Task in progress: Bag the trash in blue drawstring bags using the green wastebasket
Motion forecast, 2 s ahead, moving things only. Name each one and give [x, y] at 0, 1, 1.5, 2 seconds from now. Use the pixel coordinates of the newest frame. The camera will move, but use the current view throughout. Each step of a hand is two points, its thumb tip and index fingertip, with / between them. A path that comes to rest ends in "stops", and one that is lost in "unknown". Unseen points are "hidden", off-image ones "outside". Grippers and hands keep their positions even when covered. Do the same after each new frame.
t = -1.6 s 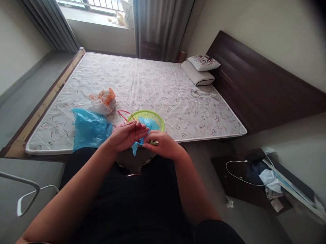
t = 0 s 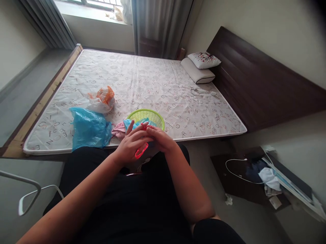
blue drawstring bag: [135, 125] [136, 128] [133, 87] hidden
left hand: [145, 143]/[154, 142] [132, 136]/[133, 137] [119, 140]/[121, 139] [123, 145]/[125, 144]
right hand: [145, 128]/[139, 128] [141, 137]/[141, 127] [138, 60]/[137, 63] unknown

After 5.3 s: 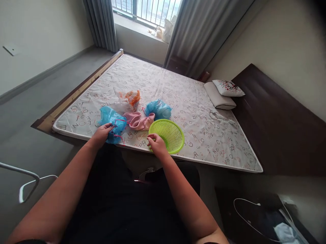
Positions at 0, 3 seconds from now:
blue drawstring bag: [113, 123] [166, 137]
green wastebasket: [167, 137] [178, 137]
left hand: [117, 126]/[118, 126] [153, 126]/[155, 124]
right hand: [148, 138]/[147, 138] [185, 149]/[184, 149]

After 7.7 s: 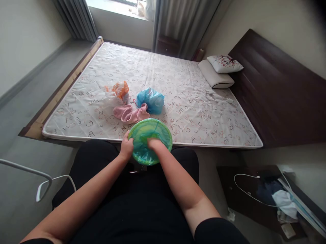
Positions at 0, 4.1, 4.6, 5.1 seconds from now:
blue drawstring bag: [148, 141] [150, 128] [150, 129] [148, 131]
green wastebasket: [150, 142] [148, 129] stops
orange and white plastic bag: [115, 95] [145, 127] [142, 130] [139, 133]
left hand: [133, 139]/[133, 133] [133, 128]/[128, 117] [135, 137]/[129, 124] unknown
right hand: [145, 137]/[147, 136] [144, 134]/[146, 129] unknown

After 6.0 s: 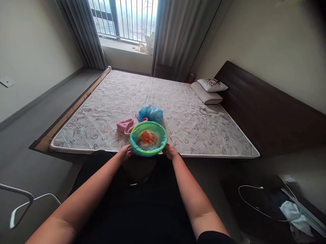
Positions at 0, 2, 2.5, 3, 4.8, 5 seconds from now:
green wastebasket: [148, 139] [142, 142] [143, 141] [144, 140] [161, 145] [161, 145]
right hand: [162, 144]/[164, 143] [155, 149]/[156, 148] unknown

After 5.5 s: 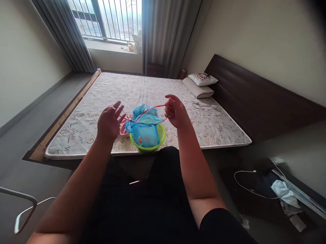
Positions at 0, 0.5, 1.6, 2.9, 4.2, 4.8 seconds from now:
blue drawstring bag: [146, 132] [146, 139] [149, 138] [151, 141] [151, 145] [149, 145]
left hand: [113, 107]/[114, 112] [139, 114]/[138, 118] [141, 124]/[145, 119] [147, 126]/[145, 128] [150, 137]/[154, 136] [147, 138]/[149, 139]
right hand: [167, 98]/[165, 97] [138, 119]/[132, 114] [164, 88]/[163, 86] [154, 124]/[154, 120] [153, 127]/[144, 135] [156, 122]/[154, 128]

